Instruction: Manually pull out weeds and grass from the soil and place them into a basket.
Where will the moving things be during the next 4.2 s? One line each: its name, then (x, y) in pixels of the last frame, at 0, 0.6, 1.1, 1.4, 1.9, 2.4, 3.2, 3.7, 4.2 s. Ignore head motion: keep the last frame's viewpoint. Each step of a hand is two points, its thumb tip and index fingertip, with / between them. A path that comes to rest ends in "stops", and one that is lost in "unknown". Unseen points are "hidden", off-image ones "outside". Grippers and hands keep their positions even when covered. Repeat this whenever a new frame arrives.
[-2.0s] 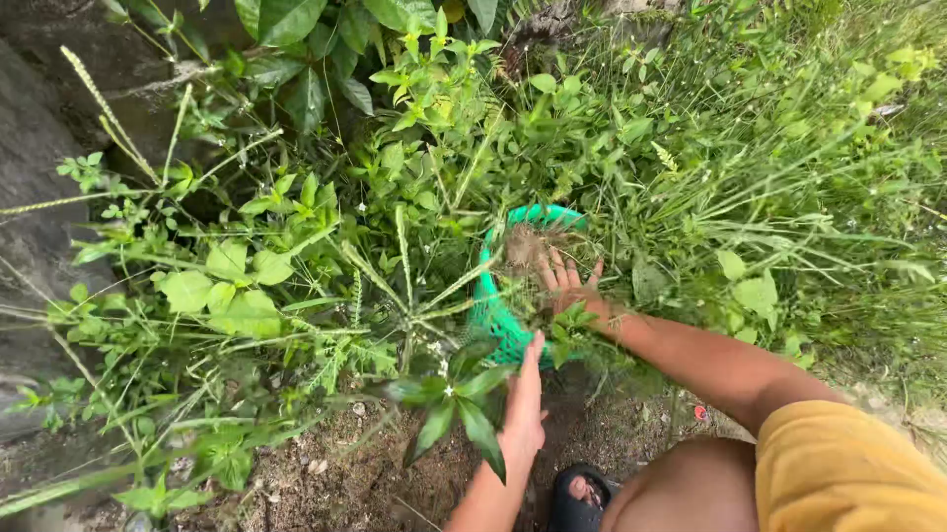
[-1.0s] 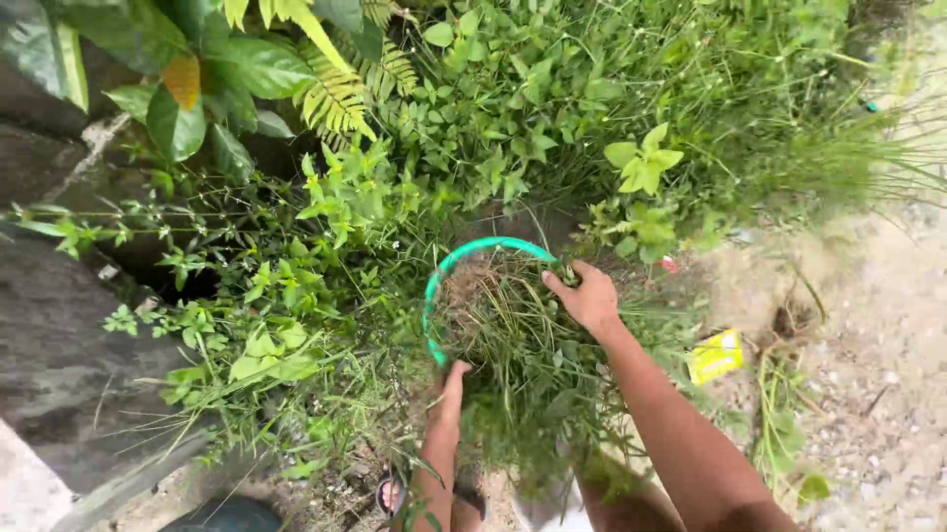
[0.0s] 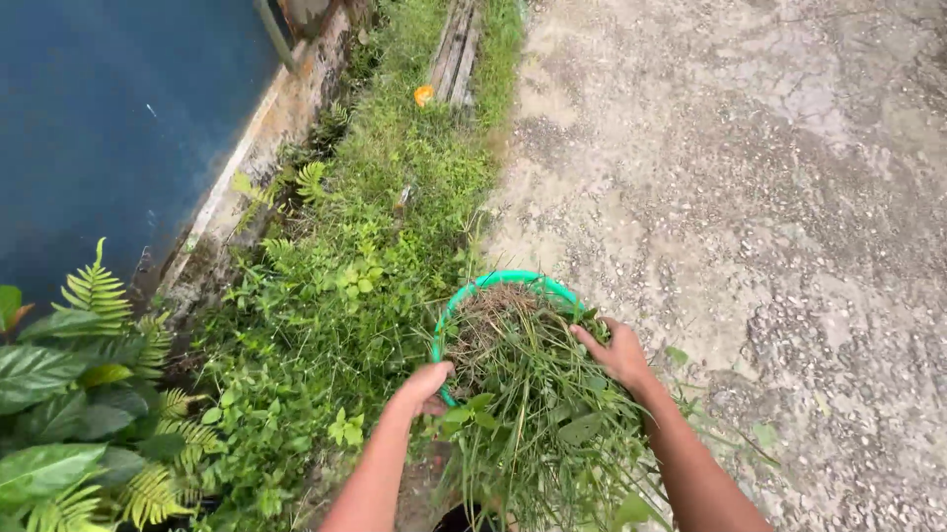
green plastic basket: (511, 347) (581, 135) outside outside outside outside outside outside outside
large bundle of weeds and grass: (533, 384) (613, 129) outside outside outside outside outside outside outside
left hand: (450, 366)/(445, 372) (541, 168)/(529, 182) (549, 26)/(544, 35) outside outside outside outside outside outside
right hand: (575, 330)/(593, 333) (635, 88)/(651, 104) outside outside outside outside outside outside outside

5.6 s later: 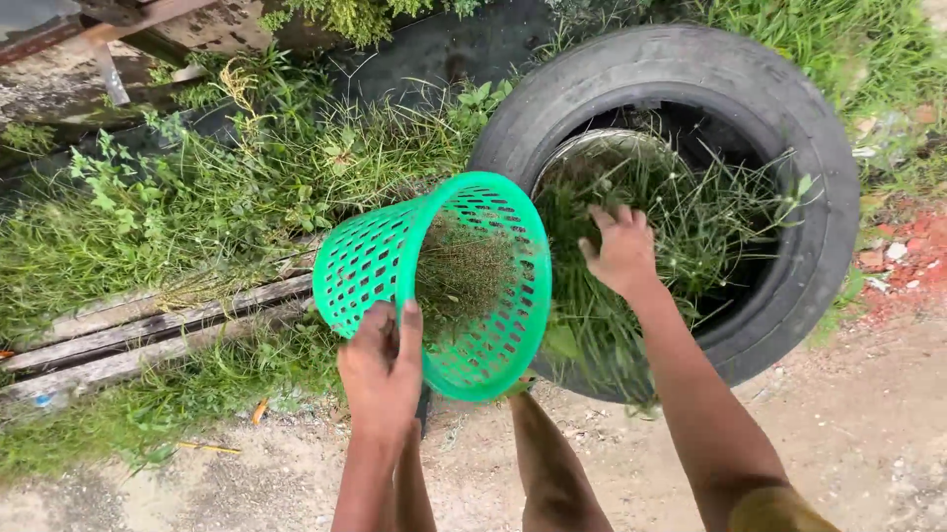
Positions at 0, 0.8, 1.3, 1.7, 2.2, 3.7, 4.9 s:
green plastic basket: (436, 285) (644, 202) (627, 275) (550, 311) (502, 420) (448, 355) outside
large bundle of weeds and grass: (636, 251) (664, 205) (664, 205) (664, 205) (664, 205) (664, 205) hidden
left hand: (411, 302)/(400, 340) (678, 187)/(633, 119) (430, 259)/(450, 232) (246, 377)/(268, 378) (446, 429)/(415, 449) (345, 375)/(326, 418) outside
right hand: (583, 243)/(595, 207) (717, 255)/(683, 266) (809, 329)/(746, 326) (574, 419)/(617, 435) (459, 463)/(448, 335) (669, 253)/(694, 258) outside

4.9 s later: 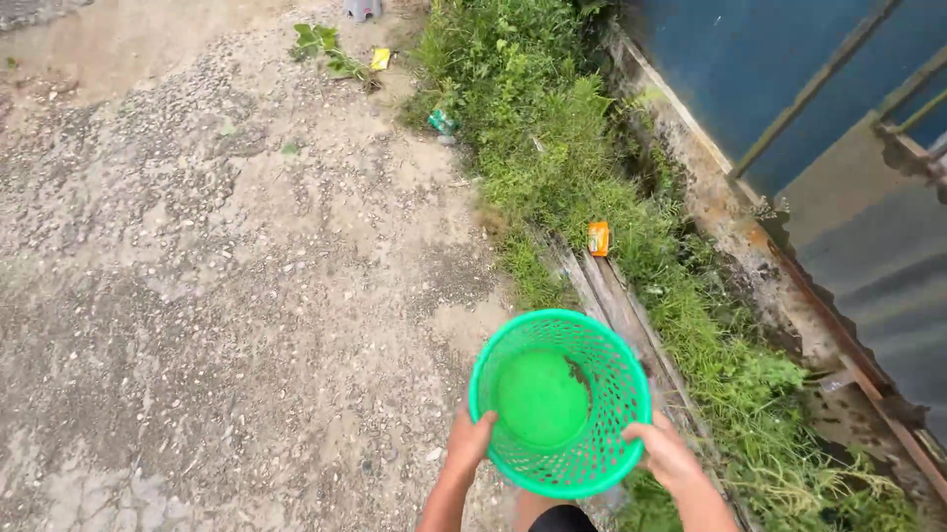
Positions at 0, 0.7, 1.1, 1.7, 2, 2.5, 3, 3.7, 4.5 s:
green plastic basket: (558, 402) (366, 145) (355, 43) outside outside outside outside outside outside
left hand: (491, 410)/(477, 395) (329, 176)/(334, 182) (321, 68)/(326, 76) outside outside outside outside outside outside
right hand: (625, 433)/(620, 403) (412, 128)/(411, 121) (379, 25)/(385, 20) outside outside outside outside outside outside/(451, 3)

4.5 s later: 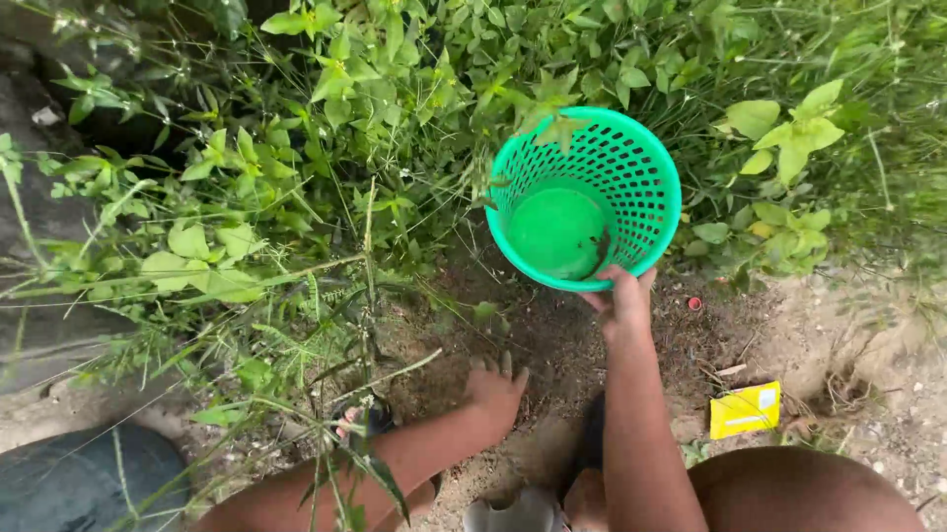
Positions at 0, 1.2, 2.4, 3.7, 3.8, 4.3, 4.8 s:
small grass clump with soil: hidden hidden (394, 290) (528, 342) (531, 350) (558, 215) (518, 247)
left hand: (492, 411)/(523, 366) (459, 465)/(447, 439) (349, 295)/(359, 260) (419, 321)/(413, 317) (428, 324)/(422, 319) (384, 275)/(392, 263) (339, 295)/(352, 268)
right hand: (602, 271)/(631, 251) (546, 291)/(544, 287) (397, 290)/(387, 273) (529, 354)/(529, 340) (529, 344)/(530, 330) (554, 242)/(564, 181) (433, 231)/(428, 214)

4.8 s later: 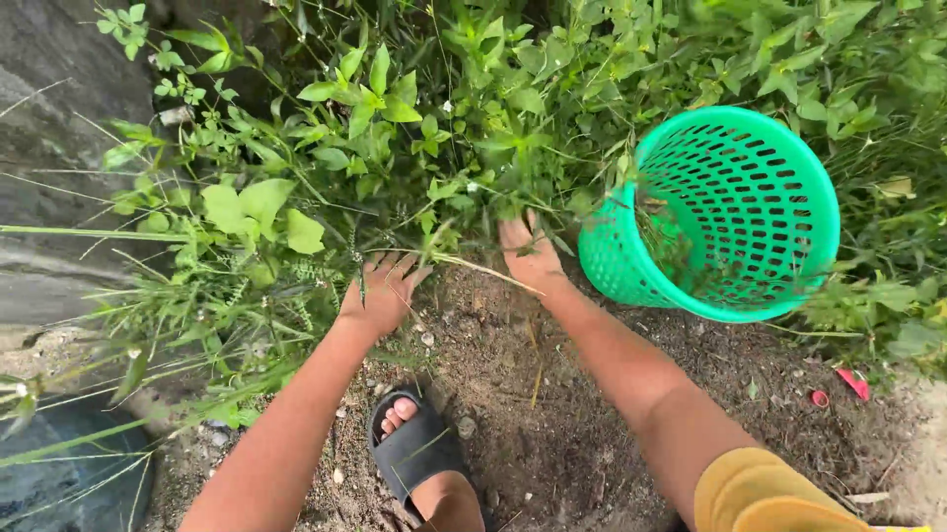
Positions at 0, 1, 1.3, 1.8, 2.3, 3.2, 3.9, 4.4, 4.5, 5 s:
small leafy weed tuft: (518, 207) (555, 255) (552, 329) (592, 364) (676, 374) (700, 244) stops
long grass clump with roots: hidden hidden hidden hidden hidden (446, 278) (472, 316) (572, 413) (584, 421) (581, 383)
left hand: (403, 293)/(427, 265) (407, 317)/(426, 283) (412, 320)/(427, 282) (405, 310)/(417, 283) (503, 355)/(514, 332) (450, 306)/(450, 316) (486, 352)/(480, 358) (608, 484)/(596, 469) (623, 441)/(640, 422) (399, 332)/(391, 258)
right hand: (517, 251)/(514, 233) (543, 275)/(547, 275) (538, 355)/(538, 344) (593, 412)/(577, 380) (683, 409)/(645, 375) (456, 249)/(445, 249) (486, 271)/(481, 280) (591, 402)/(587, 386) (602, 420)/(594, 393) (619, 409)/(623, 408)

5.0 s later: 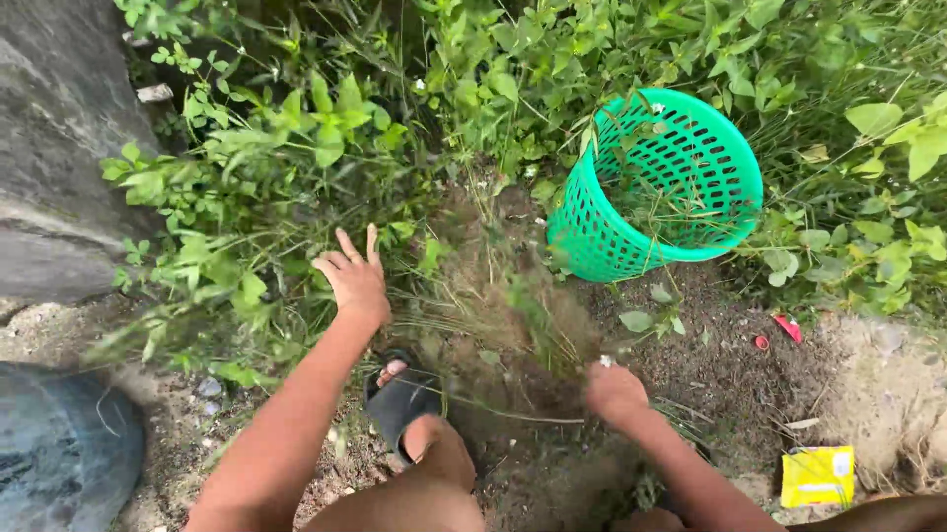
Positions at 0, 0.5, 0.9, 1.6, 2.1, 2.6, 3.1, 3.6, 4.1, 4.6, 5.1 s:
long grass clump with roots: (559, 343) (570, 347) (569, 322) (730, 205) (695, 200) (692, 215) stops
bunch of leafy weed stems: hidden (314, 292) (314, 292) (314, 303) (296, 297) (365, 281) (386, 243) (412, 259) (508, 377) (493, 416) (488, 390)
left hand: (381, 307)/(371, 233) (442, 283)/(427, 209) (411, 298)/(372, 235) (368, 296)/(349, 274) (336, 267)/(349, 208) (390, 305)/(353, 292) (406, 289)/(400, 291) (432, 325)/(421, 311) (571, 464)/(556, 464) (557, 484)/(528, 493) (488, 400)/(493, 396)
right hand: (595, 374)/(599, 374) (583, 370)/(593, 367) (583, 358)/(590, 354) (817, 224)/(835, 247) (655, 188)/(685, 153) (380, 239)/(378, 257) (411, 242)/(406, 244) (432, 273)/(430, 271) (546, 384)/(542, 389) (463, 435)/(521, 384) (515, 376)/(520, 337)

